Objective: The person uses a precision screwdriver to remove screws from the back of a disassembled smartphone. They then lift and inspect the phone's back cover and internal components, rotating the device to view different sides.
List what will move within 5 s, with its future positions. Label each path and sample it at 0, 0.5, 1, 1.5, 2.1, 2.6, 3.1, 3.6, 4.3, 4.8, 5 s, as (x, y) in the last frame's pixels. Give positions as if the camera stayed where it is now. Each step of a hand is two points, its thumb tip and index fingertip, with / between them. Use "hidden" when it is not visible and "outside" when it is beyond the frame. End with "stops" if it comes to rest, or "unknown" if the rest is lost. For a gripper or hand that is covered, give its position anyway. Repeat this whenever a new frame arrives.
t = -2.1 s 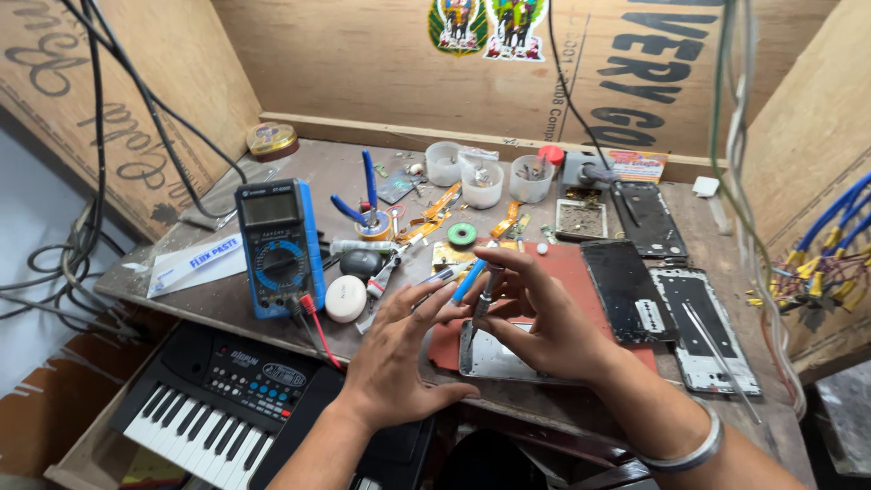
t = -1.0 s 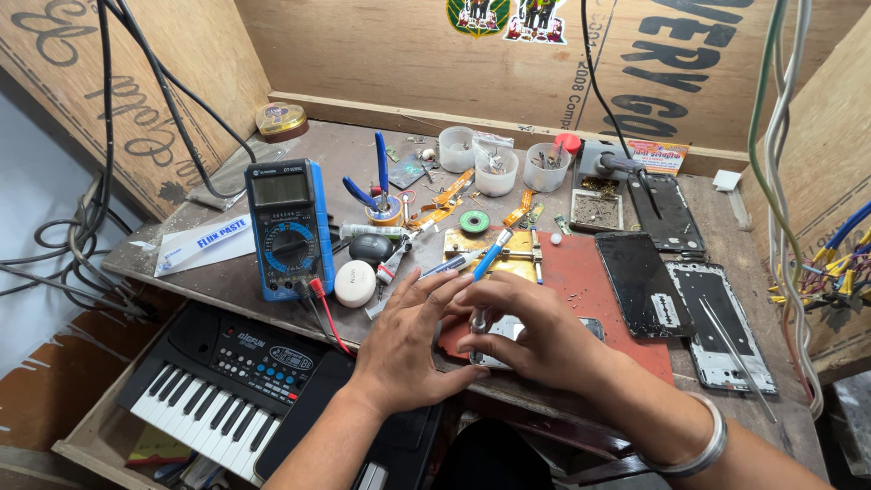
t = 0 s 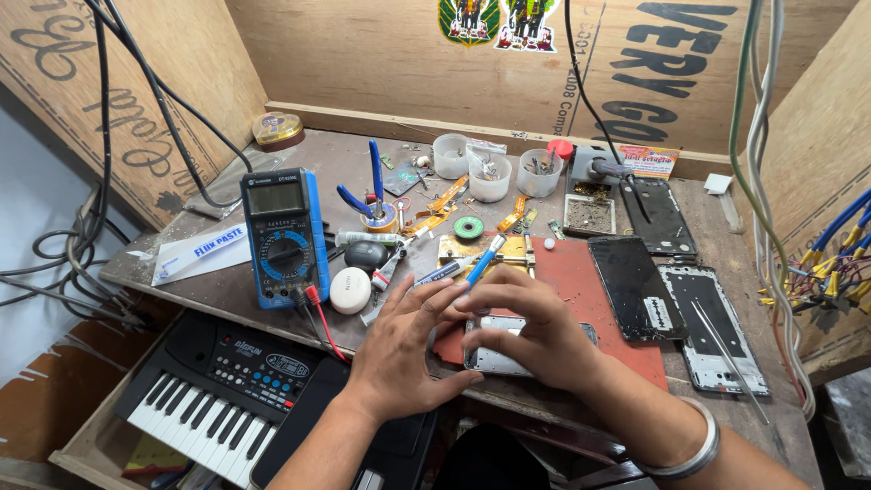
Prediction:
silver precision screwdriver: (475, 327) (477, 327) (472, 318) (514, 258) (511, 255) (510, 255) (510, 252) (515, 246) stops
left hand: (479, 380)/(461, 282) (478, 380)/(459, 286) (477, 381)/(465, 284) (459, 372)/(459, 347) (454, 368)/(447, 365) (448, 371)/(441, 364) (446, 359)/(441, 345) (451, 350)/(455, 316) (449, 335)/(452, 325) (448, 364)/(442, 355) (456, 356)/(449, 343)
right hand: (470, 343)/(456, 306) (488, 320)/(466, 286) (469, 341)/(459, 263) (504, 283)/(519, 204) (499, 280)/(517, 202) (497, 277)/(517, 199) (496, 275)/(516, 197) (499, 269)/(523, 192) (506, 262)/(535, 185) stops

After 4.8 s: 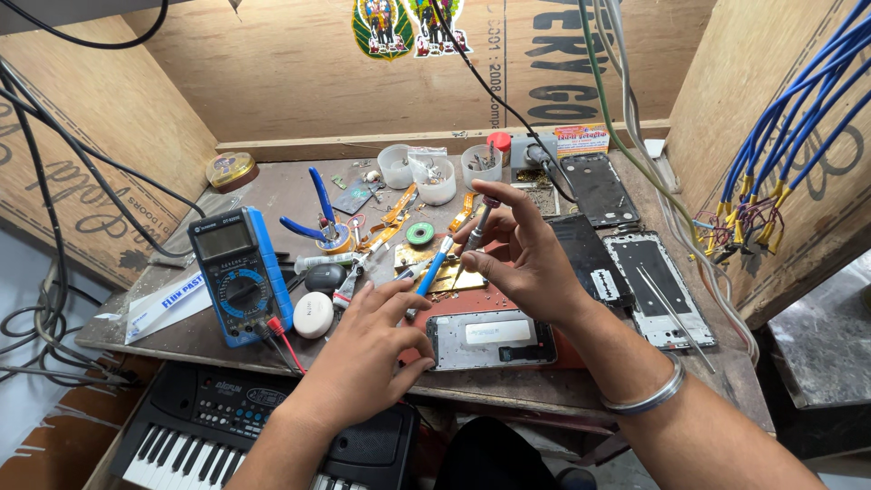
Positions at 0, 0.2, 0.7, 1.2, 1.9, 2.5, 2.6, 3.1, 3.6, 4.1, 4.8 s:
silver precision screwdriver: (475, 240) (474, 239) (497, 215) (455, 278) (457, 316) (459, 320) (456, 317) (457, 318) (450, 305) (474, 254) (497, 228)
left hand: (427, 367)/(420, 359) (434, 358)/(425, 347) (488, 302)/(488, 295) (450, 370)/(429, 288) (464, 380)/(431, 280) (461, 379)/(430, 280) (461, 379)/(431, 282) (460, 380)/(438, 288) (455, 374)/(438, 309) (470, 318)/(462, 304) (488, 301)/(494, 292)
right hand: (463, 261)/(474, 184) (464, 260)/(475, 184) (483, 236)/(507, 165) (456, 298)/(443, 226) (456, 338)/(430, 285) (460, 318)/(436, 291) (464, 310)/(435, 286) (450, 319)/(429, 280) (452, 307)/(425, 257) (476, 253)/(465, 197) (504, 223)/(500, 171)

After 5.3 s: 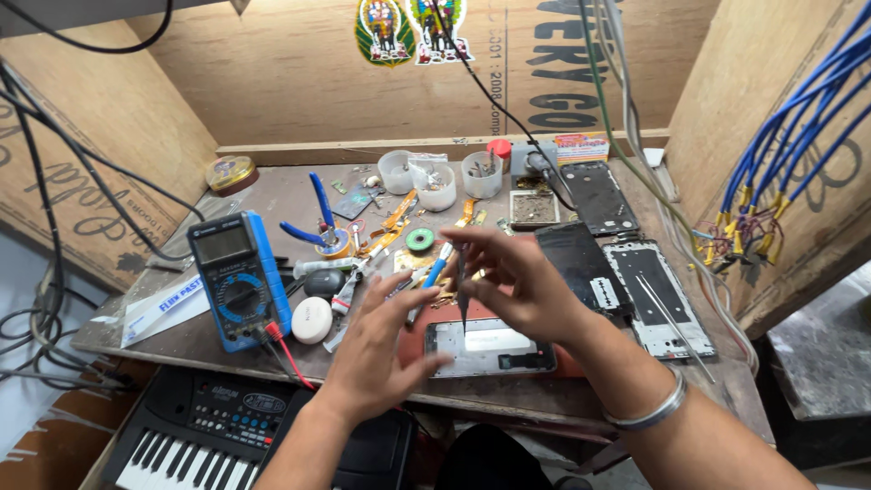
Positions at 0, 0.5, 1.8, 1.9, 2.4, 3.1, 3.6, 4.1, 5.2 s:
silver precision screwdriver: (463, 289) (448, 329) (454, 339) (451, 339) (455, 341) (446, 327) (476, 256) (487, 240) (469, 309)
left hand: (449, 358)/(435, 291) (457, 393)/(431, 292) (457, 388)/(434, 292) (458, 388)/(434, 295) (457, 388)/(434, 299) (453, 393)/(438, 321) (446, 355)/(442, 332) (478, 297)/(473, 291) (469, 395)/(448, 286)
right hand: (465, 288)/(446, 233) (450, 329)/(421, 279) (453, 344)/(425, 321) (462, 334)/(430, 312) (449, 342)/(424, 314) (446, 343)/(414, 281) (473, 270)/(465, 205) (482, 254)/(473, 194) (470, 321)/(436, 273)

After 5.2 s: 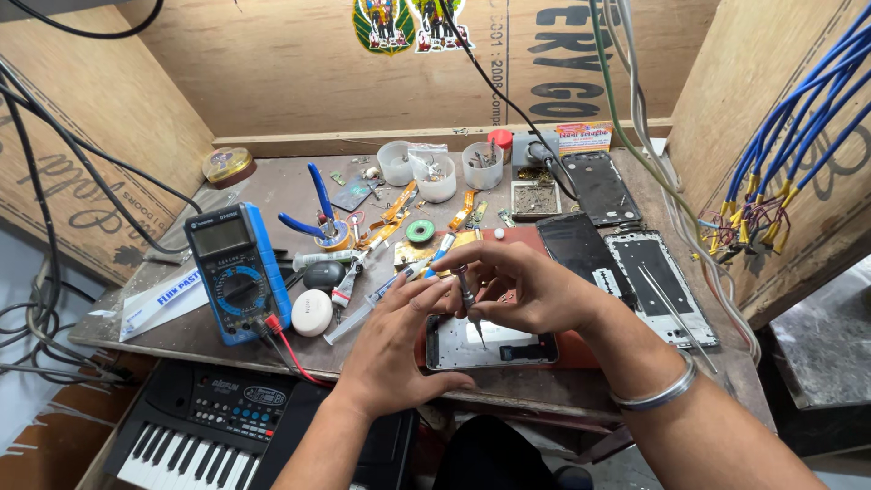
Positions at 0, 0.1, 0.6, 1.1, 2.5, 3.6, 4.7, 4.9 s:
silver precision screwdriver: (470, 301) (471, 302) (474, 309) (474, 317) (473, 286) (499, 220) (522, 306) (522, 306)
left hand: (470, 387)/(449, 277) (471, 385)/(449, 278) (472, 383)/(450, 277) (472, 382)/(451, 280) (462, 352)/(447, 303) (479, 291)/(483, 287) (493, 371)/(475, 265) (497, 369)/(479, 268)
right hand: (471, 313)/(436, 265) (474, 315)/(437, 266) (472, 326)/(446, 295) (481, 328)/(448, 307) (476, 293)/(445, 238) (498, 223)/(502, 166) (521, 321)/(544, 251) (524, 321)/(539, 254)

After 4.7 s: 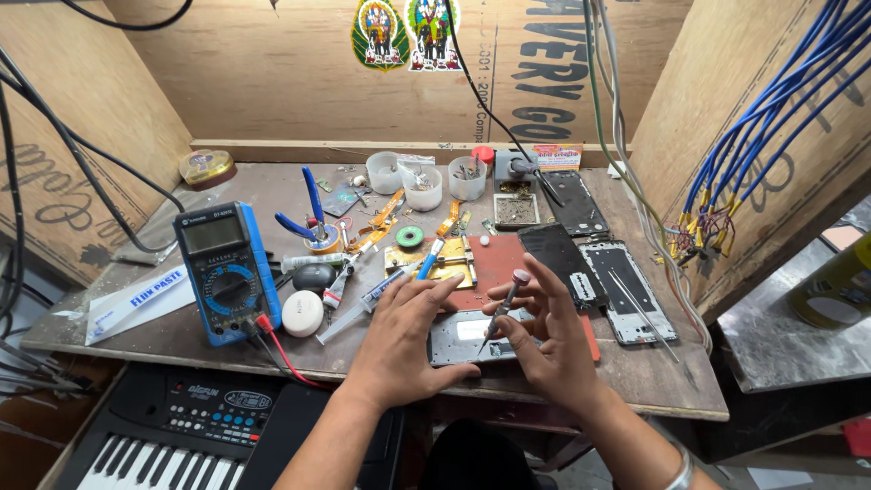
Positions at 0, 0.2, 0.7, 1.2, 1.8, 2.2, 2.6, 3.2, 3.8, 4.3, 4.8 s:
silver precision screwdriver: (502, 310) (502, 311) (499, 326) (493, 341) (501, 340) (503, 339) (496, 336) (505, 326) (534, 297) (535, 317) (522, 336)
left hand: (474, 373)/(459, 271) (477, 372)/(463, 274) (484, 371)/(470, 275) (488, 375)/(465, 264) (488, 378)/(465, 267) (488, 377)/(469, 275) (486, 379)/(476, 294) (481, 370)/(472, 321) (471, 354)/(473, 345) (474, 364)/(481, 357) (480, 334)/(476, 324)
right hand: (501, 325)/(523, 259) (503, 325)/(518, 262) (506, 337)/(505, 278) (494, 357)/(493, 324) (499, 348)/(501, 311) (494, 338)/(501, 303) (503, 330)/(497, 300) (498, 343)/(520, 282) (526, 314)/(559, 256) (528, 334)/(551, 274) (509, 350)/(532, 304)

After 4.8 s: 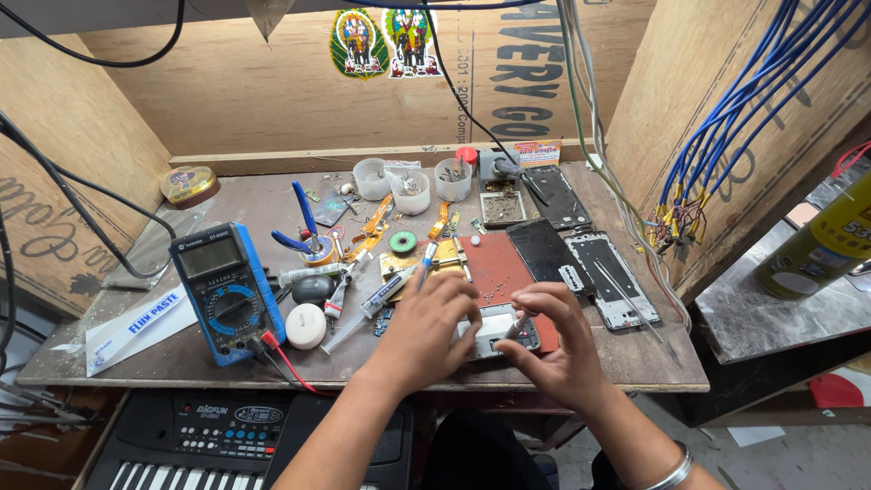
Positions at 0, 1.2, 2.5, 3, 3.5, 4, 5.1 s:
silver precision screwdriver: (516, 328) (508, 330) (516, 330) (516, 322) (518, 312) (539, 257) (553, 288)
left hand: (475, 329)/(471, 319) (483, 377)/(474, 290) (483, 371)/(473, 297) (483, 372)/(473, 298) (483, 373)/(473, 299) (483, 374)/(472, 298) (485, 381)/(465, 281)
right hand: (505, 342)/(523, 298) (508, 342)/(513, 298) (514, 326)/(514, 292) (521, 324)/(519, 283) (513, 339)/(520, 268) (531, 278)/(565, 206) (546, 308)/(555, 274)

